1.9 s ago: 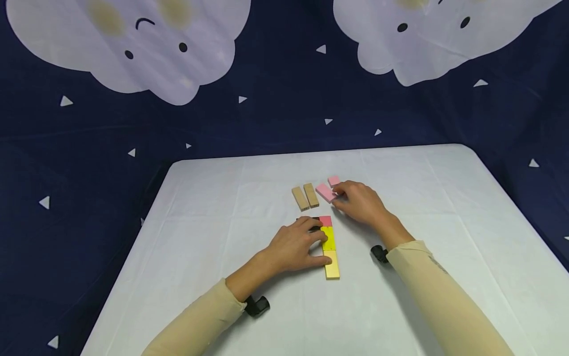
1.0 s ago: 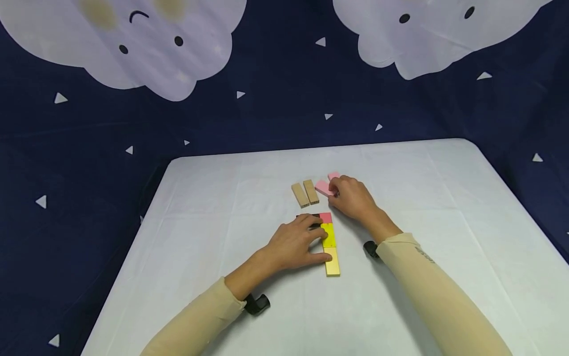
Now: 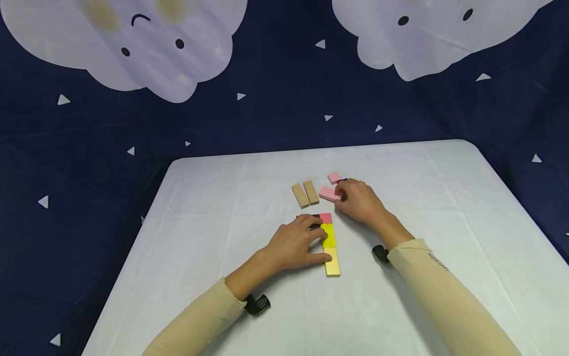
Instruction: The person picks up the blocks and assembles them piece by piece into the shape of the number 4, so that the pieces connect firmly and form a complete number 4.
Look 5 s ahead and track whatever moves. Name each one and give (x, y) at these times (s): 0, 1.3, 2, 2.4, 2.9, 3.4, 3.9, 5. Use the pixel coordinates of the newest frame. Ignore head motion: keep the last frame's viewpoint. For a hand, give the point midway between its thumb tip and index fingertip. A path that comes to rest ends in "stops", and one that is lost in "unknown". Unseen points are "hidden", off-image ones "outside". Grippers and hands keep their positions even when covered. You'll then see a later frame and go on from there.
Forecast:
long pink block: (330, 195) (341, 202) (344, 215) stops
right hand: (339, 199) (351, 206) (353, 218) (352, 221) (351, 221) (349, 220) (345, 217) (332, 195)

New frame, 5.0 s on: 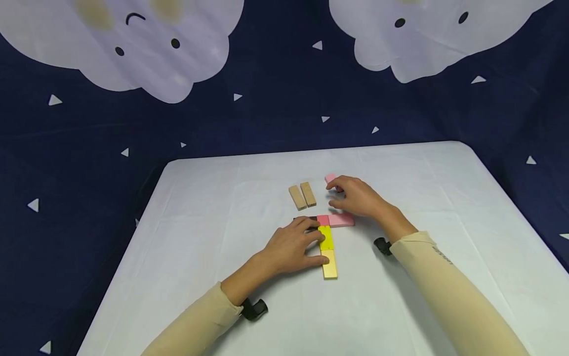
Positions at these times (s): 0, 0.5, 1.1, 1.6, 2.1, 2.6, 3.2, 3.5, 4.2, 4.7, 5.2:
long plain wooden block: (309, 194) (309, 194) (308, 195) (309, 196) (312, 198) (315, 200) (318, 202) stops
right hand: (329, 197) (319, 197) (308, 200) (308, 199) (311, 201) (314, 203) (314, 206) (315, 206) (318, 206) (319, 204) (320, 212)

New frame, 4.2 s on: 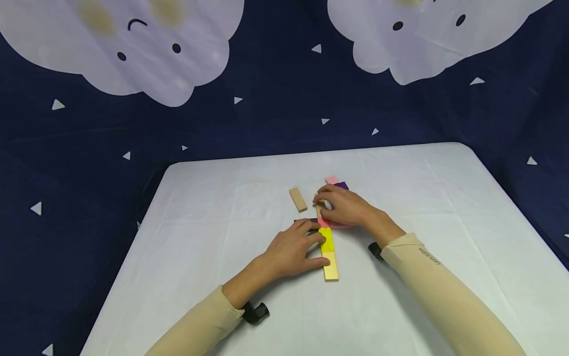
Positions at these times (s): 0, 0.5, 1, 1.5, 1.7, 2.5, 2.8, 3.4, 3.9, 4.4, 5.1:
left hand: (328, 253) (327, 253) (327, 253) (327, 253) (327, 253) (325, 254) (326, 253) (327, 252) (316, 227) (325, 206) (331, 192)
right hand: (318, 208) (319, 206) (320, 213) (319, 230) (319, 230) (319, 241) stops

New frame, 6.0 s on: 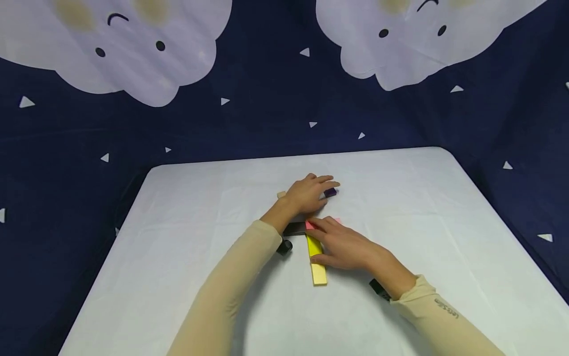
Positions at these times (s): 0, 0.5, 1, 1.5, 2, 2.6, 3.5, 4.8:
small purple square block: (330, 193) (329, 195) (325, 196) (318, 196) (297, 209) (278, 226) stops
left hand: (334, 193) (329, 196) (329, 200) (323, 198) (304, 211) (284, 228) (281, 230) (286, 230)

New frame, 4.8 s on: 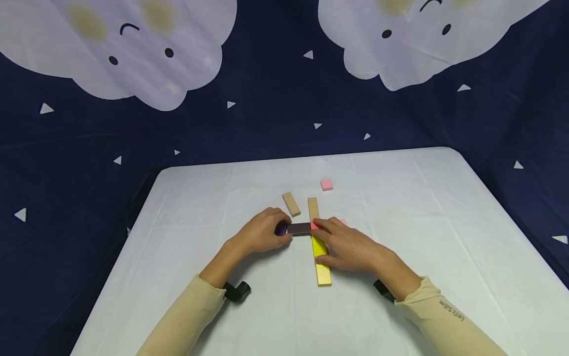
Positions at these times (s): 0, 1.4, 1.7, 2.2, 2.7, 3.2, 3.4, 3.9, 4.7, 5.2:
left hand: (291, 230) (297, 204) (296, 203) (291, 204) stops

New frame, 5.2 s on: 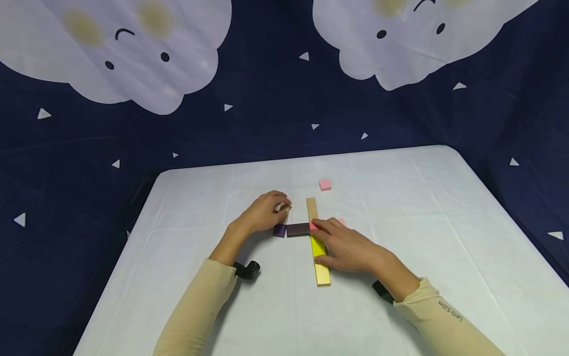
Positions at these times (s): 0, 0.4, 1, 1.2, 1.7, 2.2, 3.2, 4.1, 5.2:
small pink square block: (325, 184) (325, 184) (325, 184) (325, 184) (325, 184) (325, 184) (323, 186) (296, 187) (287, 195)
left hand: (289, 208) (292, 201) (300, 192) (302, 190) (313, 185) (323, 183) (325, 185) (299, 187) (292, 195)

